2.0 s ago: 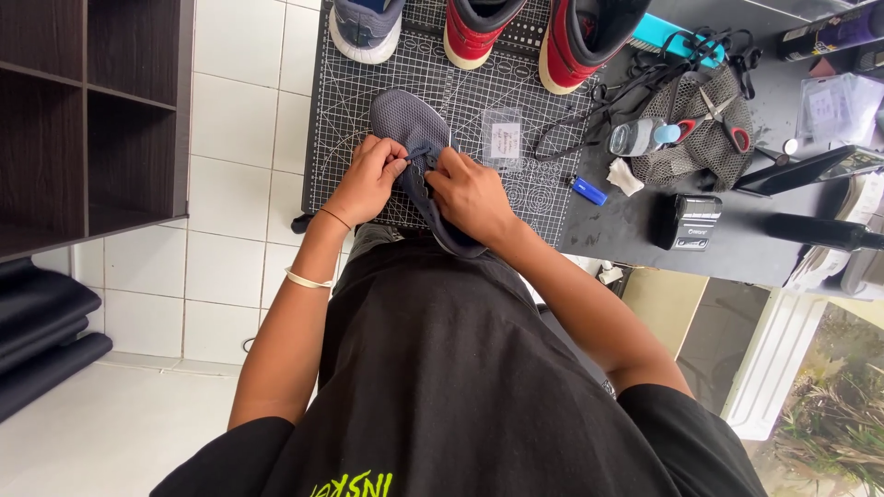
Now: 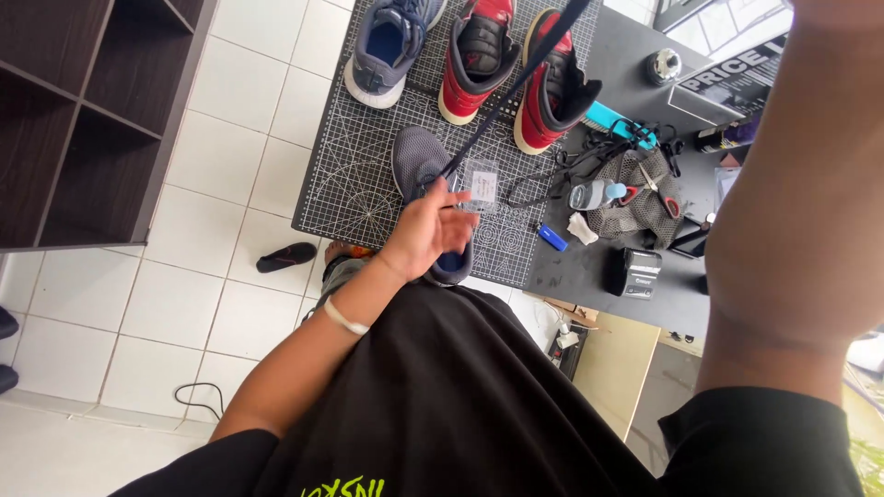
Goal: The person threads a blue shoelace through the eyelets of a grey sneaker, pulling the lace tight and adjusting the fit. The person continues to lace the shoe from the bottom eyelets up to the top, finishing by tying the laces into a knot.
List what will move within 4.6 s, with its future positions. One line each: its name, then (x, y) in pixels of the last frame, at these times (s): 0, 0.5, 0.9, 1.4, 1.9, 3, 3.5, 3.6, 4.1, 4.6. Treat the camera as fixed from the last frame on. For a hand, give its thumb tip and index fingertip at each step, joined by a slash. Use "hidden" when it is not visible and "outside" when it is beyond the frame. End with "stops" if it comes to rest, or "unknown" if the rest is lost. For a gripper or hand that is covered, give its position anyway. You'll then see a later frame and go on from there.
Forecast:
grey mesh sneaker: (431, 202) (411, 202) (413, 198) (439, 194) (430, 200) (432, 199) (436, 198) (437, 199) (430, 201) (442, 192)
dark blue shoelace: (495, 110) (447, 175) (387, 218) (391, 199) (409, 176) (420, 185) (456, 200) (456, 199) (426, 190) (442, 203)
left hand: (450, 185)/(466, 195) (413, 207)/(433, 203) (317, 291)/(334, 298) (72, 219)/(79, 226) (413, 177)/(409, 176) (424, 196)/(420, 193) (422, 197)/(415, 196) (426, 192)/(416, 192) (411, 190)/(415, 203) (411, 202)/(409, 225)

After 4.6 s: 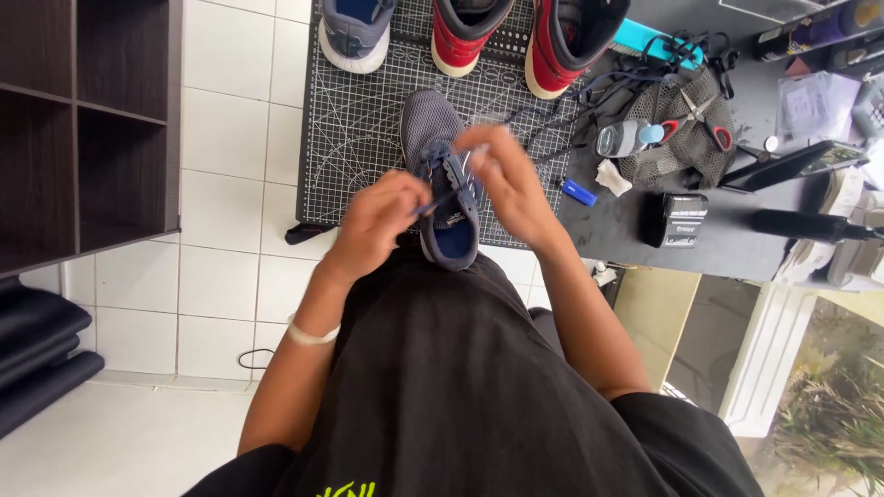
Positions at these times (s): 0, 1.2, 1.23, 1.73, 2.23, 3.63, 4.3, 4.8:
grey mesh sneaker: (439, 179) (421, 167) (422, 167) (414, 169) (413, 171) (415, 175) (419, 171) (412, 174)
dark blue shoelace: (441, 193) (485, 171) (486, 171) (423, 155) (418, 146) (384, 187) (414, 158) (361, 264)
left hand: (404, 200)/(407, 223) (412, 190)/(417, 179) (414, 186)/(418, 175) (417, 174)/(413, 160) (414, 164)/(412, 163) (11, 381)/(15, 352) (424, 193)/(401, 205) (256, 428)/(240, 441)

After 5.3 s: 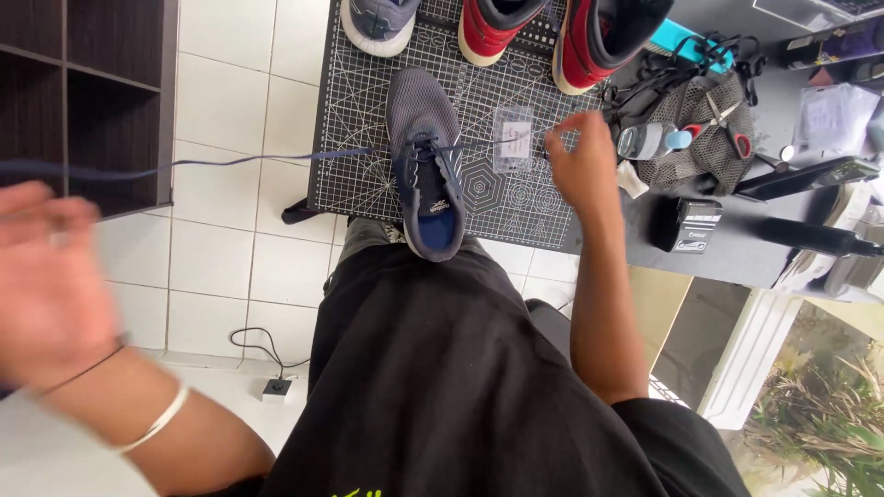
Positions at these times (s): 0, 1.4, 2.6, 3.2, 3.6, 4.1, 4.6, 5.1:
dark blue shoelace: (414, 146) (421, 151) (438, 155) (434, 164) (472, 164) (472, 163) (440, 158) (441, 160)
right hand: (553, 129)/(560, 126) (505, 201)/(500, 210) (434, 267)/(440, 267) (537, 185)/(539, 198) outside/(854, 229) (514, 161)/(514, 154) (459, 167)/(454, 161) (454, 172)/(451, 166)

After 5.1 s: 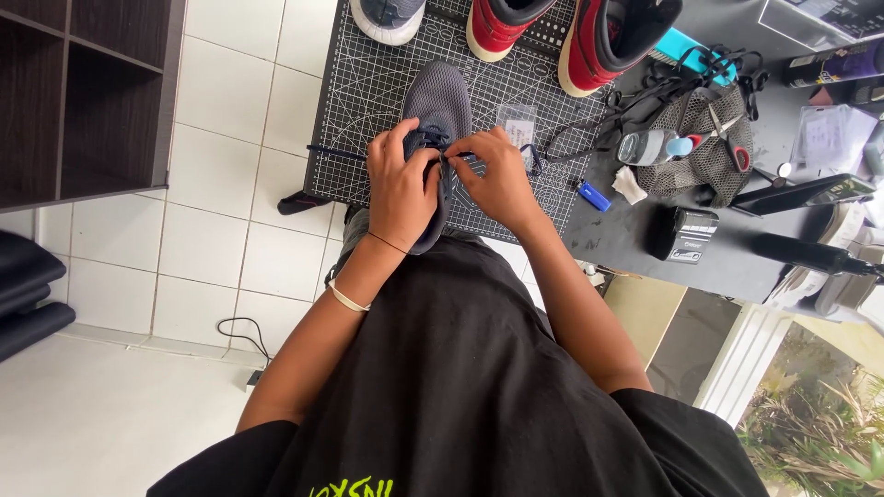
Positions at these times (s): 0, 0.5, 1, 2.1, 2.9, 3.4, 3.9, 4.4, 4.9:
dark blue shoelace: (439, 146) (437, 144) (439, 148) (401, 180) (430, 165) (353, 180) (419, 157) (420, 150) (420, 149)
left hand: (435, 163)/(434, 158) (431, 169)/(423, 173) (428, 171)/(420, 180) (54, 333)/(85, 327) (395, 235)/(375, 253) (51, 448)/(116, 446) (286, 167)/(283, 159) (399, 162)/(400, 156) (405, 167)/(400, 166)
right hand: (452, 160)/(449, 153) (463, 146)/(457, 134) (464, 152)/(472, 154) (440, 179)/(455, 153) (450, 183)/(455, 162) (380, 169)/(395, 180) (521, 168)/(535, 151) (428, 179)/(422, 174) (426, 179)/(422, 171)

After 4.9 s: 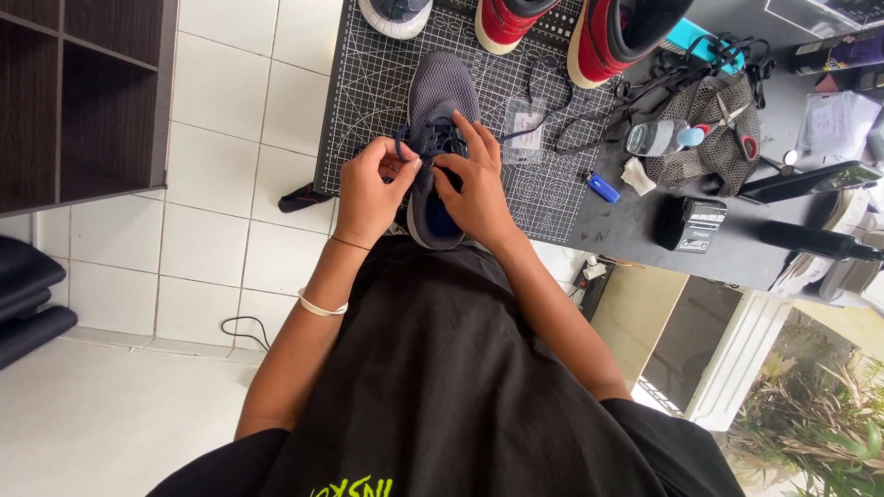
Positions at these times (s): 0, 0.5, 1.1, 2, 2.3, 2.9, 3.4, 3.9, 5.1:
dark blue shoelace: (431, 141) (436, 139) (439, 143) (442, 151) (446, 148) (434, 158) (487, 164) (488, 154) (458, 147)
left hand: (416, 160)/(411, 158) (422, 155)/(417, 155) (434, 163)/(429, 157) (403, 157)/(400, 156) (417, 156)/(413, 132) (231, 137)/(253, 144) (434, 178)/(456, 178) (440, 177)/(457, 168) (459, 168)/(457, 169)
right hand: (436, 171)/(432, 163) (434, 170)/(431, 163) (436, 168)/(433, 167) (450, 174)/(452, 168) (455, 210)/(461, 219) (479, 156)/(479, 116) (697, 193)/(681, 212) (729, 120)/(728, 125) (493, 146)/(481, 122)

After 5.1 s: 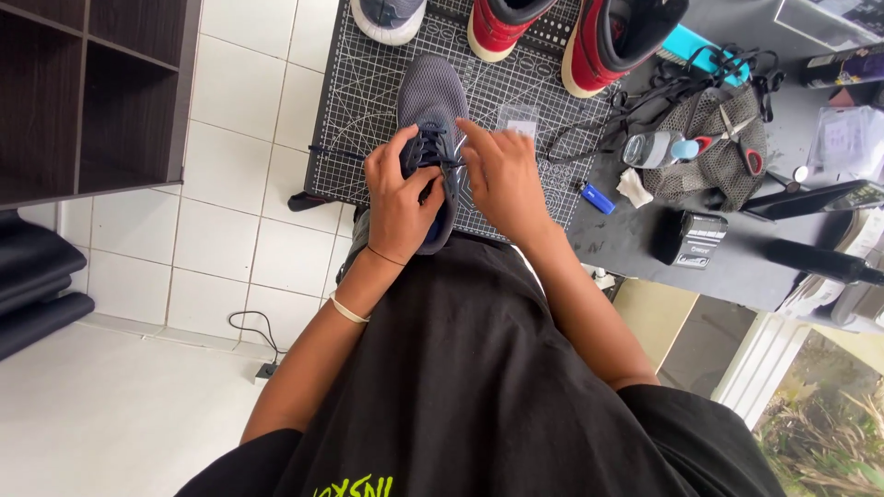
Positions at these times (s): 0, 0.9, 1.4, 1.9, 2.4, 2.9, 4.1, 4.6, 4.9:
dark blue shoelace: (437, 152) (419, 165) (410, 190) (422, 144) (422, 139) (419, 143) (411, 154) (432, 146) (426, 149)
left hand: (438, 173)/(436, 174) (203, 182)/(212, 158) (45, 425)/(4, 441) (414, 195)/(411, 169) (405, 188)/(407, 167) (398, 186)/(397, 164) (395, 226)/(397, 216) (403, 197)/(407, 170) (420, 190)/(418, 184)
right hand: (470, 152)/(458, 127) (452, 183)/(470, 161) (454, 175)/(455, 157) (437, 156)/(435, 155) (430, 158)/(433, 156) (436, 157)/(432, 146) (436, 184)/(440, 155) (456, 185)/(457, 167) (444, 192)/(455, 166)

